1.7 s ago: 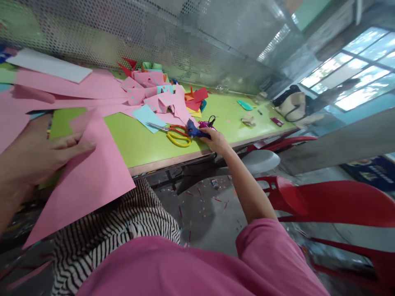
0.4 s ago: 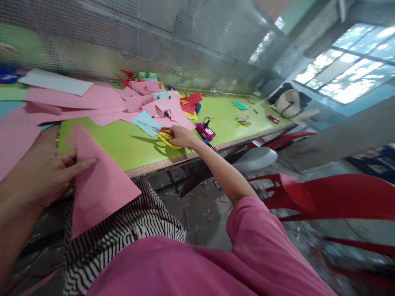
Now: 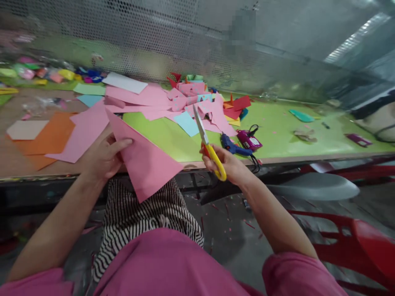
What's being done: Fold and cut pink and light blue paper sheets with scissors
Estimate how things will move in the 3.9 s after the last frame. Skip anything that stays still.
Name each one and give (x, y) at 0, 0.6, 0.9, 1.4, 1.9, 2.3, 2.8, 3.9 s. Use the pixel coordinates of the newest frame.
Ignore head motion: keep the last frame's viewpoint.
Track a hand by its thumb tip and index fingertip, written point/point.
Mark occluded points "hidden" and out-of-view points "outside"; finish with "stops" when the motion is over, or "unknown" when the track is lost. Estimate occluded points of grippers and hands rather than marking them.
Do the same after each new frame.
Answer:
pink triangular paper sheet: (145, 163) (133, 151) (136, 156) (134, 168) (133, 166) (134, 166) (135, 171) (142, 179)
scissors with yellow and red handles: (208, 148) (204, 206) (201, 198) (198, 197) (198, 200) (197, 200) (196, 201) (193, 204)
left hand: (134, 138)/(129, 131) (111, 119)/(103, 111) (119, 126)/(113, 118) (128, 138)/(120, 131) (129, 144)/(117, 133) (130, 146)/(116, 134) (132, 149)/(117, 139) (138, 158)/(126, 148)
right hand: (205, 163)/(202, 154) (200, 225)/(191, 211) (199, 222)/(190, 205) (189, 192)/(187, 200) (187, 194)/(185, 205) (190, 215)/(187, 207) (191, 218)/(189, 210) (189, 225)/(188, 212)

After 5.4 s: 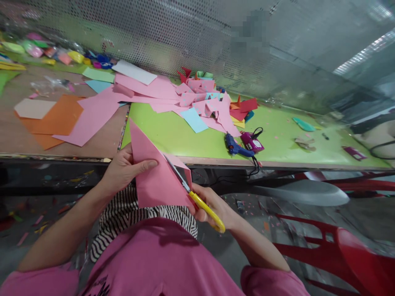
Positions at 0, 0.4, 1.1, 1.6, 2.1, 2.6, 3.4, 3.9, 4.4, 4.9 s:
pink triangular paper sheet: (156, 177) (155, 179) (163, 187) (164, 191) (157, 177) (157, 182) (153, 190) (161, 200) stops
scissors with yellow and red handles: (193, 195) (192, 195) (190, 193) (190, 193) (190, 194) (190, 191) (183, 193) stops
pink paper offcut: (182, 169) (183, 173) (190, 173) (190, 173) (181, 166) (179, 168) (185, 176) (189, 182) (188, 181) (179, 176)
left hand: (157, 161)/(148, 149) (158, 163)/(148, 153) (166, 173)/(159, 167) (169, 177)/(162, 171) (155, 159)/(154, 159) (153, 153)/(151, 153) (151, 154)/(148, 156) (152, 155)/(150, 161) (152, 157)/(150, 162) (154, 160)/(152, 159)
right hand: (192, 213)/(192, 205) (187, 210)/(193, 204) (186, 212)/(190, 203) (191, 211)/(190, 203) (185, 214)/(189, 202) (183, 209)/(182, 198) (178, 213)/(173, 196) unknown

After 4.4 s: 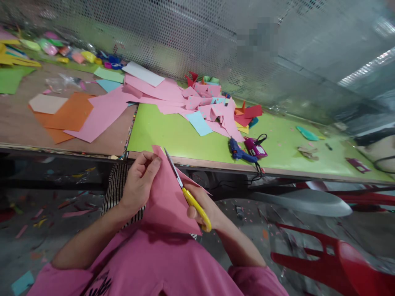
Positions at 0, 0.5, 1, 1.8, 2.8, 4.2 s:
pink triangular paper sheet: (165, 201) (166, 201) (162, 205) (166, 203) (171, 184) (170, 179)
scissors with yellow and red handles: (186, 192) (187, 192) (186, 192) (185, 193) (189, 177) (185, 163)
pink paper offcut: (193, 183) (185, 177) (193, 181) (192, 182) (193, 132) (186, 130)
left hand: (160, 157)/(157, 162) (161, 160)/(159, 159) (163, 157)/(162, 153) (164, 156)/(155, 149) (165, 128)/(156, 134) (164, 124)/(157, 131)
right hand: (187, 214)/(185, 201) (189, 216)/(182, 198) (175, 209)/(179, 201) (189, 215)/(182, 203) (185, 197)/(187, 182) (177, 177)/(188, 173)

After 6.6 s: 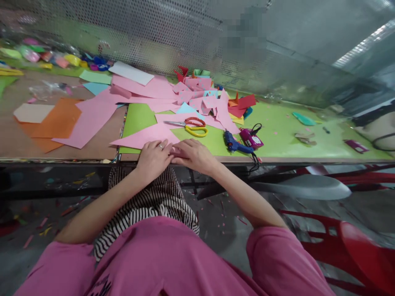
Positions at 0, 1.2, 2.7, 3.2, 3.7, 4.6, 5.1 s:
pink triangular paper sheet: (148, 137) (167, 131) (175, 143) (165, 138) (175, 133) (181, 149) (183, 154)
left hand: (171, 155)/(172, 146) (154, 140)/(152, 137) (152, 148)/(145, 152) (138, 138)/(132, 132) (135, 134)/(135, 134) (165, 164)/(161, 176) (162, 161)/(155, 177)
right hand: (174, 155)/(174, 147) (193, 132)/(194, 140) (189, 107)/(185, 126) (184, 144)/(183, 135) (197, 130)/(196, 132) (193, 115)/(200, 132) (188, 114)/(202, 134)

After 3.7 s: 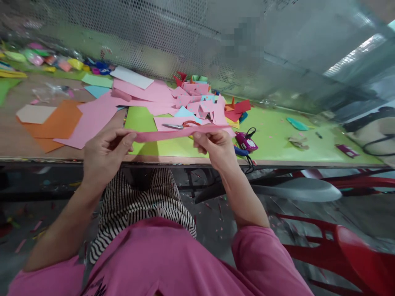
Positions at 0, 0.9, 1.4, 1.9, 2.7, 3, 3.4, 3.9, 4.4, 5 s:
pink triangular paper sheet: (173, 134) (178, 149) (180, 154) (177, 168) (174, 170) (167, 156) (162, 143) (163, 123) (158, 143) (158, 144)
left hand: (135, 135)/(135, 135) (163, 163)/(159, 176) (160, 161)/(153, 176) (171, 163)/(158, 176) (167, 162)/(159, 174) (154, 143)/(151, 153) (145, 125)/(143, 132) (154, 130)/(159, 126) (151, 155)/(151, 155) (149, 154)/(150, 158)
right hand: (194, 131)/(192, 134) (190, 118)/(196, 134) (185, 116)/(199, 135) (177, 121)/(178, 134) (177, 124)/(181, 136) (171, 134)/(173, 139) (175, 138)/(181, 143) (174, 127)/(172, 130) (171, 156)/(168, 155) (171, 158)/(168, 157)

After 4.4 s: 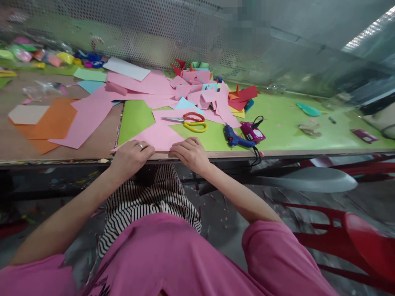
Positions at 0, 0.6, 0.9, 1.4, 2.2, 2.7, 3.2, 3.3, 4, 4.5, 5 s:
pink triangular paper sheet: (157, 138) (158, 139) (158, 139) (158, 139) (163, 128) (163, 121) (167, 127) (165, 126) (166, 109) (161, 114) (151, 122)
left hand: (150, 151)/(151, 151) (148, 151)/(150, 154) (148, 151)/(151, 154) (148, 151)/(150, 155) (153, 122)/(150, 125) unknown
right hand: (172, 152)/(169, 150) (172, 153)/(169, 152) (172, 153)/(169, 152) (172, 153)/(169, 151) (176, 122)/(175, 127) (172, 98)/(178, 99) (172, 103)/(176, 103) (176, 94)/(180, 85) (189, 121)/(190, 133) (182, 132)/(183, 139) (176, 135)/(180, 141)

